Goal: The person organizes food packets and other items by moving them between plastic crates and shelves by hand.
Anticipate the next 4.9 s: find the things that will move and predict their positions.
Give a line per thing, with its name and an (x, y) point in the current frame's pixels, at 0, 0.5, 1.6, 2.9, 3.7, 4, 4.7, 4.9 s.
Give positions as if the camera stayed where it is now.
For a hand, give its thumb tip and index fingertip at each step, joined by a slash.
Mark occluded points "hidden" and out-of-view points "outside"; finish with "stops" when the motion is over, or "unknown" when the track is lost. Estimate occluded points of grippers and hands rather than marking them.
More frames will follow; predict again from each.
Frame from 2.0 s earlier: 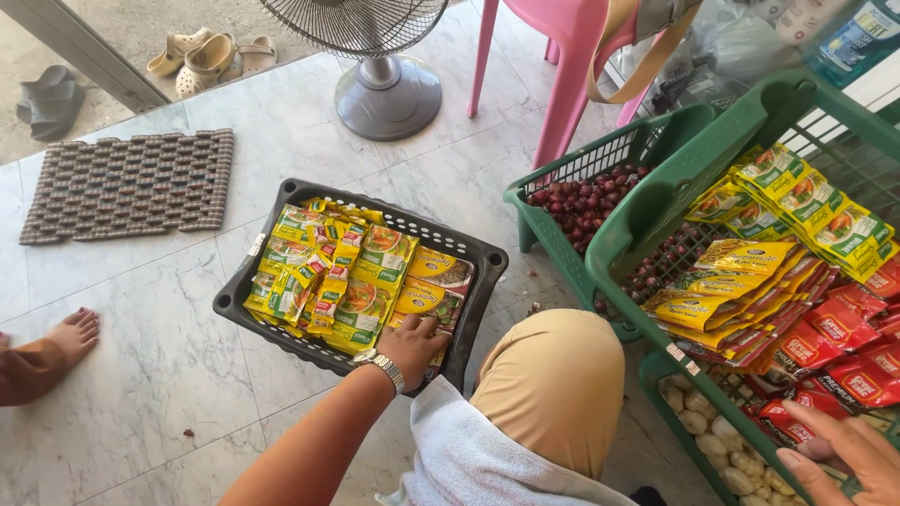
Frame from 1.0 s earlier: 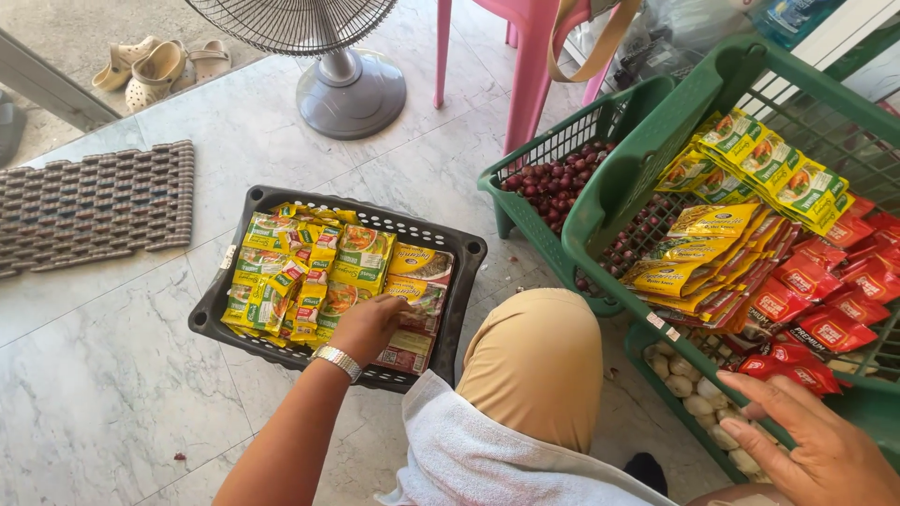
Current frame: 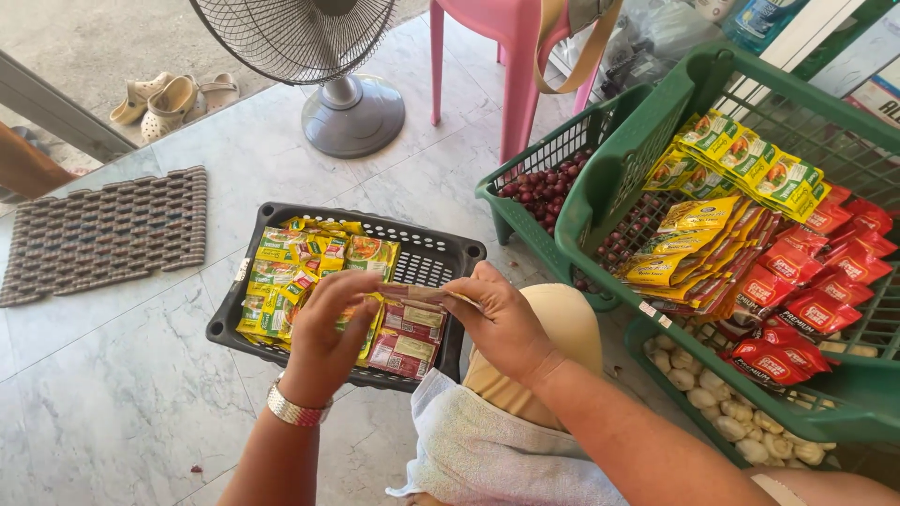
yellow and maroon oyster sauce sachet strip: (409, 322) (414, 322) (481, 292) (823, 235) (857, 303) (764, 220) (688, 240) (686, 243)
left hand: (372, 306)/(370, 272) (392, 309)/(388, 275) (373, 197)/(368, 187) unknown
right hand: (441, 304)/(437, 298) (443, 304)/(436, 298) (574, 374)/(573, 345) (823, 308)/(848, 250) (881, 317)/(875, 281) (794, 308)/(820, 264) (706, 315)/(713, 293) (687, 323)/(695, 295)

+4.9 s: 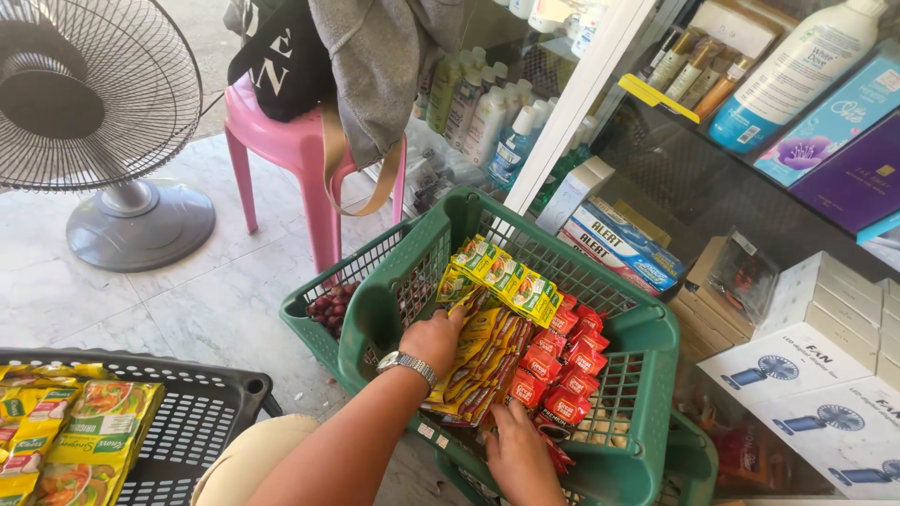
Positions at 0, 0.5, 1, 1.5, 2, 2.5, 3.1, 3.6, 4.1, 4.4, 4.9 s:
left hand: (446, 336)/(457, 309) (467, 362)/(471, 335) (487, 393)/(498, 362) (498, 421)/(504, 384) (491, 418)/(506, 386) (486, 411)/(505, 384) (480, 406)/(503, 379) (475, 407)/(496, 362) (477, 398)/(492, 347) stops
right hand: (488, 436)/(493, 407) (490, 430)/(498, 403) (507, 425)/(515, 393) (504, 431)/(501, 414) (503, 424)/(497, 409) (493, 425)/(494, 402) (485, 402)/(485, 392) (469, 408)/(482, 384) (479, 406)/(488, 386) (489, 394)/(516, 380) (494, 392)/(501, 395)

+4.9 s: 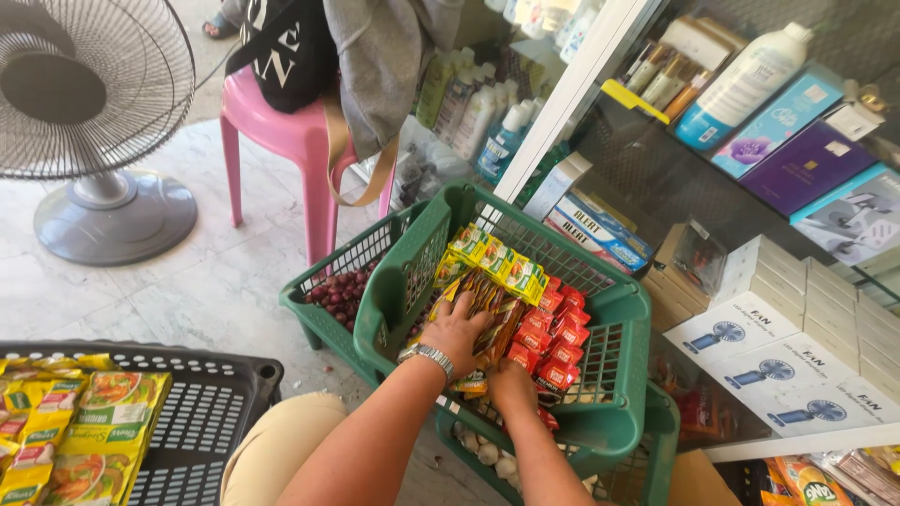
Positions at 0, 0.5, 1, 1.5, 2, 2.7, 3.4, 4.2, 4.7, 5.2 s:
orange Tang sachet bundle: (475, 382) (490, 360) (495, 360) (499, 359) (505, 368) (520, 360) (749, 446) (584, 489) (646, 483) (646, 483)
left hand: (476, 361)/(490, 316) (465, 316)/(456, 276) (463, 326)/(455, 285) (477, 332)/(454, 290) (483, 346)/(469, 298) (480, 344)/(469, 298) (487, 364)/(477, 311) (488, 364)/(479, 311) (478, 344)/(467, 314) (479, 342)/(461, 312)
right hand: (489, 365)/(494, 369) (491, 368)/(494, 372) (492, 367)/(495, 377) (498, 365)/(503, 377) (506, 378)/(512, 391) (523, 380)/(529, 390) (763, 498)/(746, 480) outside (494, 423)/(510, 378) (465, 417)/(477, 378)

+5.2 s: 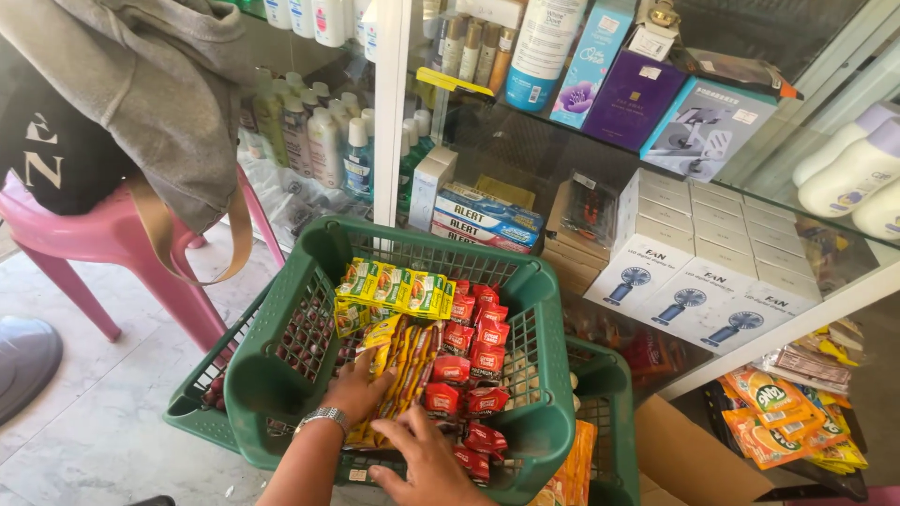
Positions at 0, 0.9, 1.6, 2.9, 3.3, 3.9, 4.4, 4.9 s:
left hand: (392, 374)/(370, 347) (415, 370)/(398, 340) (380, 424)/(385, 385) outside outside outside outside outside
right hand: (375, 473)/(380, 425) (431, 426)/(436, 415) (448, 411)/(450, 402) (459, 445)/(458, 432) (474, 434)/(474, 426) (472, 441)/(469, 428) (465, 467)/(463, 453) (473, 453)/(472, 440)

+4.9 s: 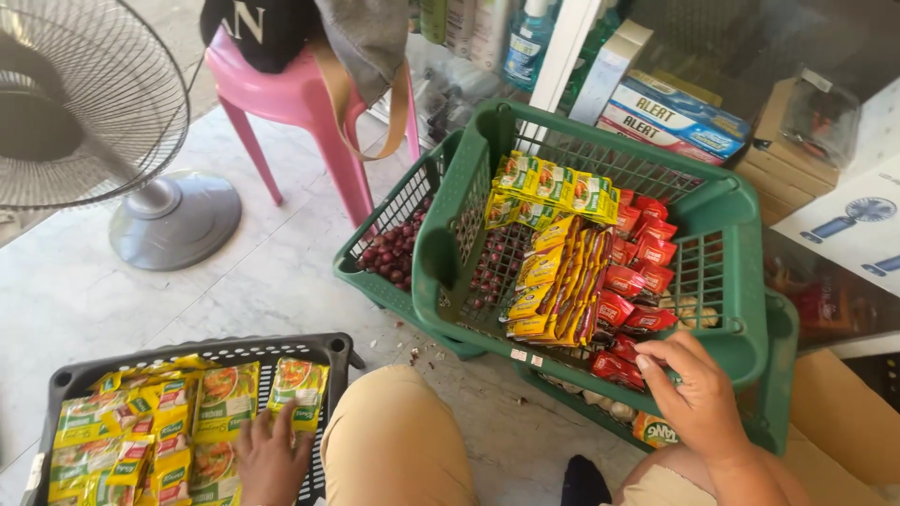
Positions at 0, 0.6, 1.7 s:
yellow-green Knorr soup mix sachet strip: (292, 415) (298, 414) (240, 419)
left hand: (311, 436)/(291, 401) (325, 434)/(301, 385) (224, 431)/(221, 397)
right hand: (642, 361)/(642, 349) (623, 369)/(623, 357) (624, 384)/(623, 368)

